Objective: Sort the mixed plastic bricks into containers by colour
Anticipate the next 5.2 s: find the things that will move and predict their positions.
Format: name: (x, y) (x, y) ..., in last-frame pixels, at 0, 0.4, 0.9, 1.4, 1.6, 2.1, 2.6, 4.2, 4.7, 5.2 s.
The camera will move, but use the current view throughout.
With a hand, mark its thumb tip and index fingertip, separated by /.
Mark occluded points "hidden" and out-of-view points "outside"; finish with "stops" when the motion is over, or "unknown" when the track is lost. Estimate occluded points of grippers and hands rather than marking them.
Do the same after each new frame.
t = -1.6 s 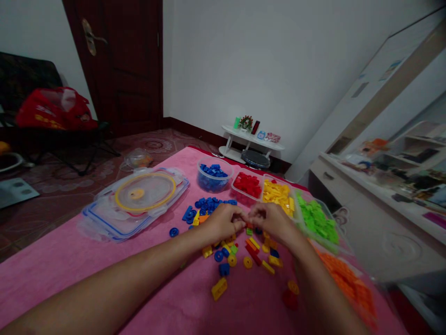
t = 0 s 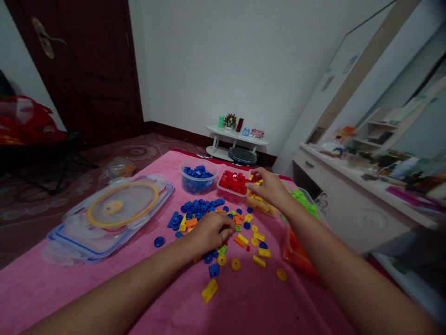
small bunch of orange bricks: hidden hidden (236, 218) (234, 220) (235, 221) (226, 218) (224, 221) hidden (273, 216) hidden
left hand: (228, 232)/(236, 235) (228, 232)/(235, 235) (217, 210)/(222, 210) (215, 215)/(220, 213) (216, 221)/(222, 218) (221, 203)/(223, 202) (218, 203)/(222, 202) (245, 215)/(249, 223) (237, 208)/(243, 200) (232, 225)/(231, 211)
right hand: (251, 187)/(251, 181) (243, 224)/(244, 226) (243, 219)/(241, 217) (239, 225)/(239, 224) (241, 224)/(240, 223) (231, 221)/(226, 219) (230, 224)/(224, 220) (236, 207)/(224, 210) (271, 210)/(271, 208) (303, 211)/(302, 215)

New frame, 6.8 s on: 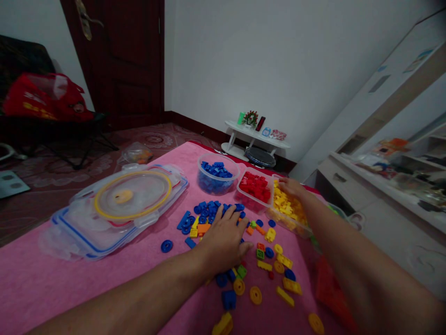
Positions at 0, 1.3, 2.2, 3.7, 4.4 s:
green brick: hidden hidden hidden (176, 296) (178, 285)
left hand: (254, 245)/(251, 220) (250, 245)/(252, 223) (248, 244)/(250, 242) (250, 184)/(253, 194) (221, 168)/(227, 172)
right hand: (281, 183)/(278, 183) (261, 231)/(258, 220) (271, 253)/(263, 249) (369, 284)/(358, 268) (181, 289)/(180, 273)

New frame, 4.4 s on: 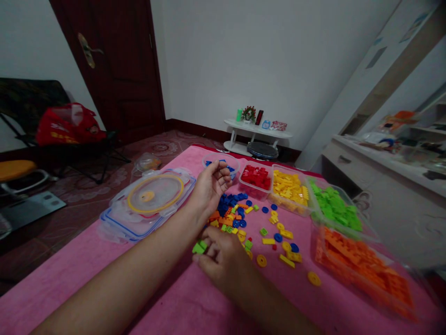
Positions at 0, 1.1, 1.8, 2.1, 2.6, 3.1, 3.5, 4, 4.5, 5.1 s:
handful of orange bricks: hidden (234, 221) (255, 213) (306, 218) (363, 246) hidden hidden hidden hidden hidden
handful of orange bricks: (215, 217) (215, 225) (239, 204) (246, 205) (252, 205) (285, 243) (368, 241) hidden hidden hidden
left hand: (221, 163)/(226, 166) (226, 227)/(228, 219) (249, 214)/(248, 213) (257, 216)/(254, 210) (261, 215)/(262, 210) (290, 240)/(282, 217) (239, 201)/(242, 201) (228, 218)/(235, 210) (230, 216)/(233, 211) (239, 197)/(243, 192)
right hand: (202, 254)/(199, 244) (248, 219)/(254, 225) (251, 208)/(248, 205) (307, 212)/(299, 211) (356, 233)/(350, 231) (279, 248)/(268, 235) (366, 244)/(363, 232) (259, 226)/(250, 219) (242, 220)/(232, 214) (269, 195)/(266, 193)

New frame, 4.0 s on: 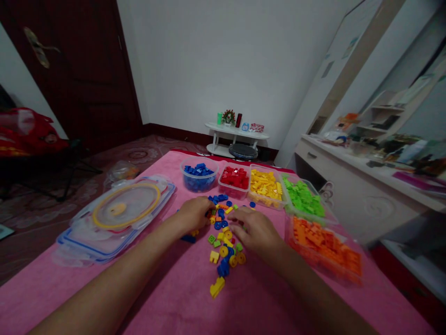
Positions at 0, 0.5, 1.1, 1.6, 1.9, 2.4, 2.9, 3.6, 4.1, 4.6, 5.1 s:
small orange pieces: hidden hidden (241, 194) (223, 207) (233, 210) (257, 218) (260, 221) (264, 224) (262, 217) (260, 211) (279, 209)
small orange and red pieces: hidden hidden (216, 194) (208, 205) (211, 208) (216, 213) (227, 219) (234, 225) (215, 207) (227, 218) (243, 213)
left hand: (208, 221)/(214, 212) (209, 218)/(212, 214) (215, 198)/(219, 193) (206, 206)/(210, 205) (210, 210)/(208, 210) (229, 221)/(226, 223) (236, 231)/(234, 230) (240, 213)/(245, 222) (218, 196)/(224, 198) (232, 205)/(237, 207) (249, 205)/(254, 198)
right hand: (235, 224)/(228, 219) (221, 220)/(211, 216) (243, 194)/(241, 192) (228, 206)/(222, 205) (227, 208)/(224, 207) (258, 213)/(253, 219) (255, 241)/(258, 242) (248, 216)/(244, 212) (238, 224)/(236, 226) (244, 200)/(239, 200) (252, 207)/(246, 201)

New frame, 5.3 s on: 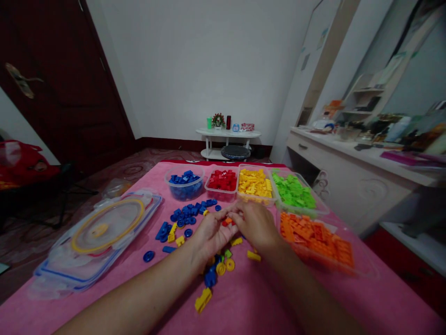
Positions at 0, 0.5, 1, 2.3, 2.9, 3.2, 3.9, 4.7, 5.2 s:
small orange pieces: (266, 206) (283, 201) hidden hidden hidden hidden hidden hidden hidden
pile of mixed bricks: (215, 251) (215, 251) (215, 251) (209, 243) (211, 244) (206, 251) stops
left hand: (232, 213)/(236, 205) (226, 158)/(234, 162) (227, 210)/(231, 211) (199, 235)/(207, 220) (211, 205)/(223, 206) (212, 208)/(218, 207) (210, 261)/(217, 240) (212, 204)/(223, 223) (204, 258)/(215, 243)
right hand: (235, 211)/(233, 213) (287, 194)/(292, 202) (294, 214)/(295, 214) (228, 249)/(225, 248) (233, 228)/(230, 226) (236, 232)/(228, 228) (224, 247)/(219, 235) (220, 221)/(218, 209) (232, 244)/(230, 241)

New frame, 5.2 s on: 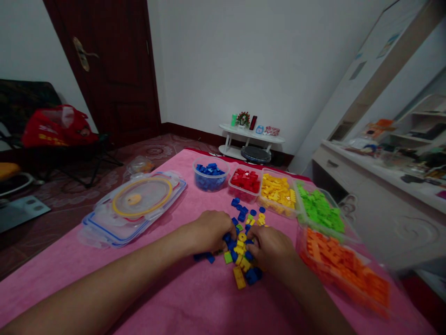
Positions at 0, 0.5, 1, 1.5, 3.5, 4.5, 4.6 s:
handful of blue bricks: (228, 237) (235, 227) (214, 163) (213, 170) hidden hidden hidden
small blue pieces: hidden hidden (238, 202) (243, 199) (229, 205) stops
left hand: (223, 251)/(235, 240) (247, 215)/(257, 223) (223, 155)/(224, 157) (249, 202)/(247, 201) (240, 205)/(244, 206) (229, 206)/(240, 202) (231, 208)/(239, 204)
right hand: (252, 246)/(249, 242) (252, 224)/(251, 213) (267, 211)/(264, 205) (283, 209)/(278, 205) (276, 240)/(273, 238) unknown

